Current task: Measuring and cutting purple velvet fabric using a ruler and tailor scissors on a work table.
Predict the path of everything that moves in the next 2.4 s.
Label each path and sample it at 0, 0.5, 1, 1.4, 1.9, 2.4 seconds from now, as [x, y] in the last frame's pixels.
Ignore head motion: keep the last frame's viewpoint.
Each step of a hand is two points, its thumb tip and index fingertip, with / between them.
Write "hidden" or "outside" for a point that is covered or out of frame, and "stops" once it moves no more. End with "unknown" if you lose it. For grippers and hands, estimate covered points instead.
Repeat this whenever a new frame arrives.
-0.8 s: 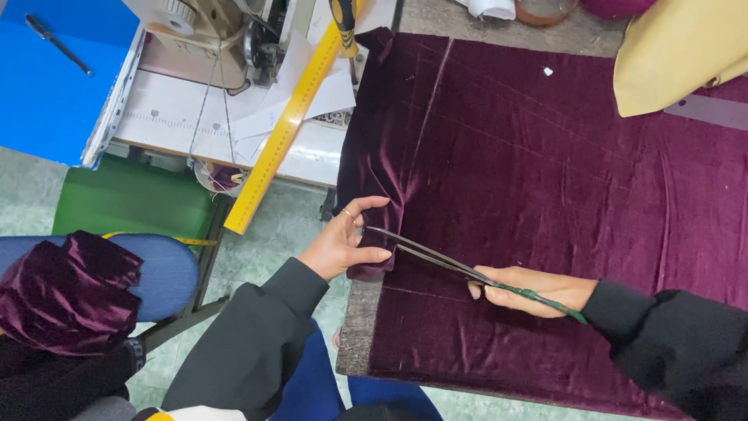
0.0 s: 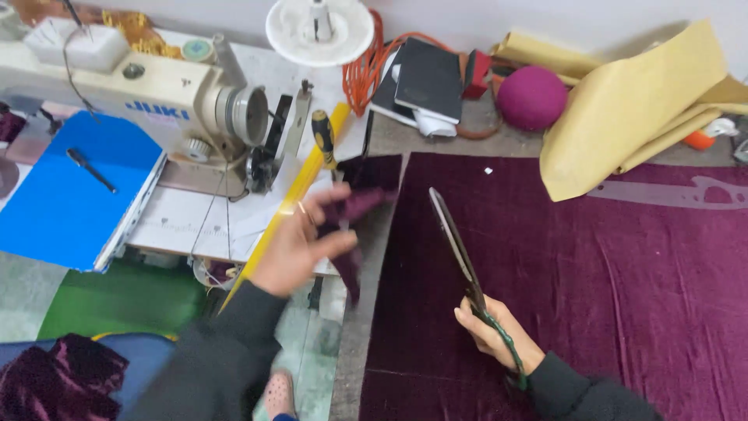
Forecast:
tailor scissors with green-wrapped handles: [472, 284] [506, 233] [540, 207] [588, 228] [422, 238] [471, 303]
purple velvet fabric scrap: [356, 210] [402, 138] [422, 237] [459, 295] [373, 237] [444, 95]
left hand: [352, 237]/[346, 191] [433, 92]/[471, 2] [374, 161]/[408, 113] [384, 253]/[395, 196] [371, 254]/[369, 247] [428, 103]/[426, 73]
right hand: [455, 310]/[475, 325] [456, 262]/[470, 274] [470, 238]/[493, 240] [489, 247]/[509, 250] [384, 252]/[388, 252] [421, 316]/[424, 308]

